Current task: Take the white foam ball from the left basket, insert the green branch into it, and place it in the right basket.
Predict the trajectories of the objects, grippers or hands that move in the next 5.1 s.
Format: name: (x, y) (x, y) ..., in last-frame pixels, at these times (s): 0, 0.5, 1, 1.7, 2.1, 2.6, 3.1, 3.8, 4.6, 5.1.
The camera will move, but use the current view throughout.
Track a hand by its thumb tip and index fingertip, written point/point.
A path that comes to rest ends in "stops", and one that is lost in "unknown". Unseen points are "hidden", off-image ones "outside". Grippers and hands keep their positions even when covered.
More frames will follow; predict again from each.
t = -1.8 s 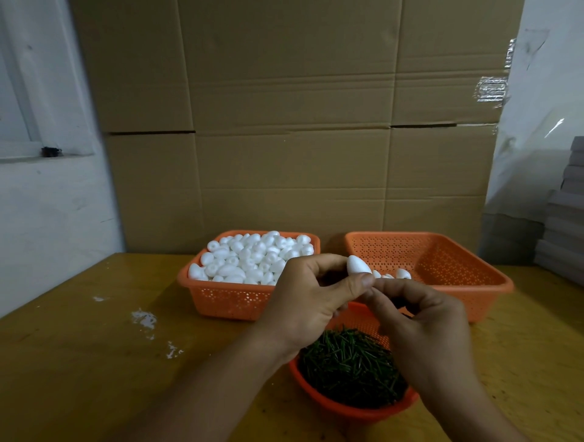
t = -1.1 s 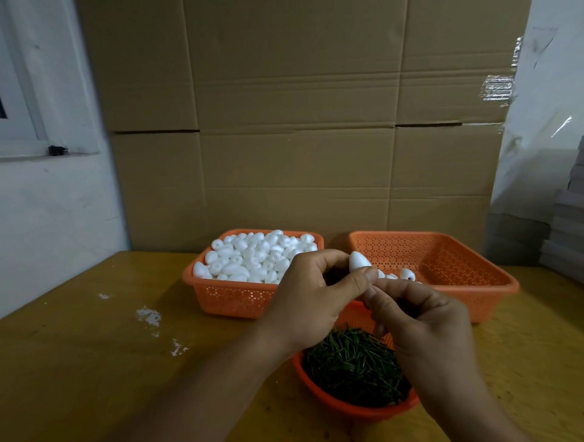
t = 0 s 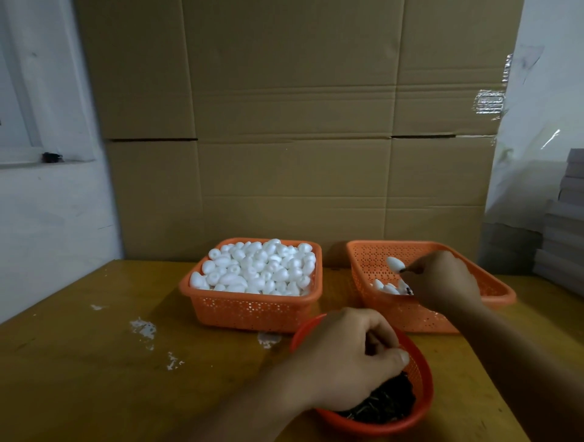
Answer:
white foam ball: (395, 264) (395, 281) (397, 281) (402, 282) stops
white foam ball: hidden hidden hidden hidden hidden (293, 258) (320, 268) (349, 285) (349, 282) (343, 289)
left hand: (410, 353)/(400, 347) (413, 363)/(398, 370) (390, 318)/(367, 350) (304, 282)/(301, 285) (309, 290)/(315, 273) (295, 266)/(291, 255) (325, 270)/(339, 266) (359, 293)/(367, 284) (346, 276)/(357, 280) (347, 274)/(347, 285)
right hand: (404, 271)/(408, 287) (396, 280)/(416, 285) (394, 281)/(392, 296) (370, 321)/(361, 297) (372, 321)/(363, 299) (368, 324)/(361, 302) (344, 355)/(365, 369) (336, 390)/(353, 386) (335, 374)/(346, 373) (344, 331)/(361, 346)

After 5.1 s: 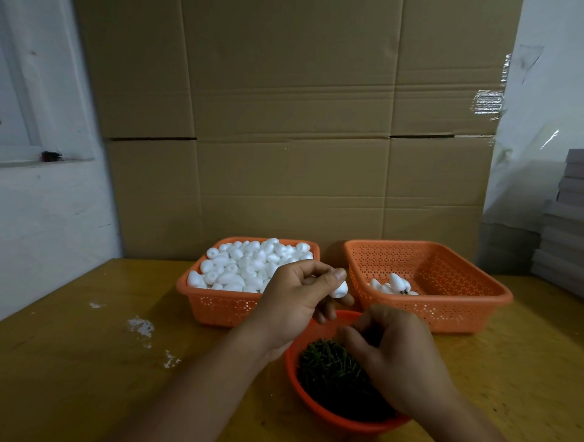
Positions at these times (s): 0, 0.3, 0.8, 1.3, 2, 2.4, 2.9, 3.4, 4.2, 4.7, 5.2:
white foam ball: (339, 288) (338, 284) (338, 283) (342, 283) (347, 287) (351, 288) (351, 281) (351, 279) (374, 258) (368, 258) (398, 246)
short green stem: hidden (344, 321) (351, 289) (353, 291) (354, 294) (356, 298) hidden hidden hidden hidden (402, 258)
left hand: (342, 273)/(342, 284) (342, 267)/(346, 288) (345, 261)/(346, 288) (350, 263)/(351, 287) (354, 270)/(350, 289) (361, 274)/(354, 291) (366, 271)/(366, 296) (370, 271)/(365, 298) (390, 268)/(390, 273) (386, 271)/(384, 263) (419, 378)/(394, 367)
right hand: (340, 330)/(356, 345) (348, 311)/(362, 330) (357, 307)/(363, 302) (355, 305)/(357, 301) (351, 311)/(352, 305) (355, 308)/(354, 305) (356, 302)/(354, 300) (353, 305)/(351, 307) (382, 291)/(363, 281) (378, 294)/(361, 284) (400, 258)/(398, 257)

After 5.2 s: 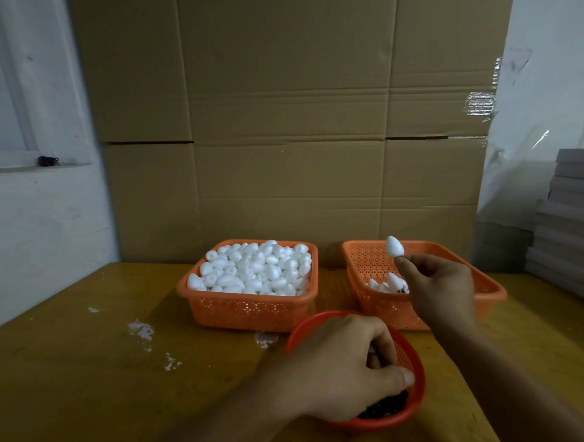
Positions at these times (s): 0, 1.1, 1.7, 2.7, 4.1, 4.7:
white foam ball: (394, 246) hidden (407, 283) stops
white foam ball: hidden hidden hidden hidden (316, 287) (336, 292)
left hand: (417, 374)/(393, 364) (392, 357)/(371, 351) (306, 261)/(292, 282) (301, 289)/(306, 250) (320, 283)/(333, 281) (347, 295)/(348, 296)
right hand: (397, 258)/(395, 257) (383, 268)/(390, 286) (356, 319)/(346, 305) (354, 324)/(344, 309) (347, 335)/(343, 334) (329, 372)/(348, 362)

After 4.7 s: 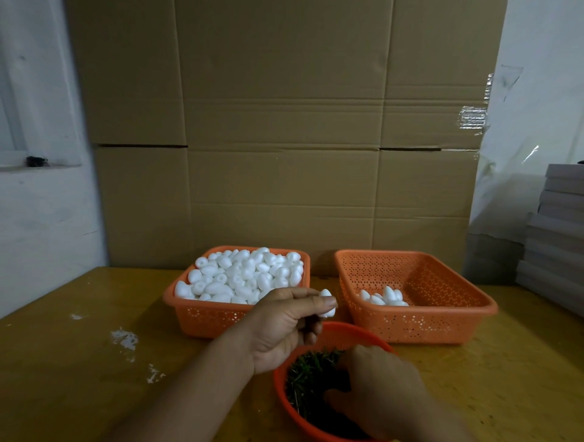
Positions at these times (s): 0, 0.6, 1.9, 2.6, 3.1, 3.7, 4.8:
white foam ball: (327, 303) (331, 309) (327, 300) (332, 305) (339, 295) (345, 285) (347, 280)
left hand: (337, 307)/(338, 308) (336, 300)/(342, 308) (336, 282)/(335, 304) (345, 288)/(337, 309) (355, 288)/(346, 303) (354, 288)/(355, 298) (357, 283)/(358, 284)
right hand: (318, 387)/(338, 377) (333, 372)/(333, 372) (346, 319)/(341, 314) (341, 320)/(338, 317) (345, 312)/(344, 313) (347, 312)/(344, 316) (350, 306)/(347, 313)

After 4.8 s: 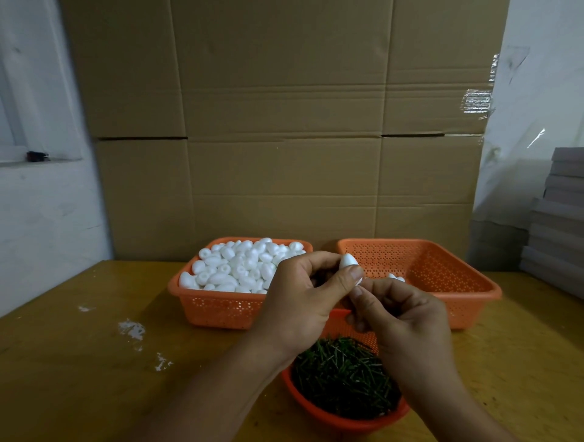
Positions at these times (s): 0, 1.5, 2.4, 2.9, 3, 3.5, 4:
white foam ball: (349, 266) (387, 279) (392, 280) stops
left hand: (360, 268)/(361, 270) (380, 322)/(348, 342) (357, 301)/(337, 316) (281, 281)/(273, 272) (282, 287)/(270, 280) (276, 291)/(277, 289) (280, 292)/(281, 288)
right hand: (353, 292)/(350, 298) (383, 273)/(401, 290) (381, 311)/(363, 298) (359, 327)/(345, 321) (360, 330)/(345, 323) (354, 334)/(341, 328) (355, 332)/(343, 327)

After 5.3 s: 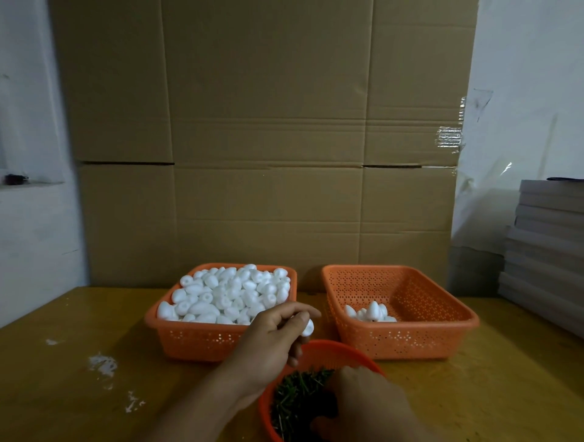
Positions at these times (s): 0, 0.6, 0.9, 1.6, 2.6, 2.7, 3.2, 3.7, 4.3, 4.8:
white foam ball: (307, 327) (300, 326) (289, 320) (289, 321) (308, 336) (310, 338) (323, 327) (330, 306) stops
left hand: (305, 314)/(325, 318) (317, 293)/(297, 333) (306, 291)/(293, 335) (307, 298)/(289, 337) (323, 307)/(306, 349) (325, 308)/(308, 350) (331, 302)/(329, 335) (336, 316)/(340, 318) (339, 315)/(342, 324) (339, 312)/(341, 324)
right hand: (306, 418)/(324, 398) (320, 400)/(326, 387) (311, 390)/(319, 386) (328, 348)/(326, 351) (320, 353)/(313, 347) (319, 353)/(313, 347) (328, 342)/(326, 348) (334, 331)/(328, 329) (333, 339)/(329, 329) (331, 337)/(323, 328)

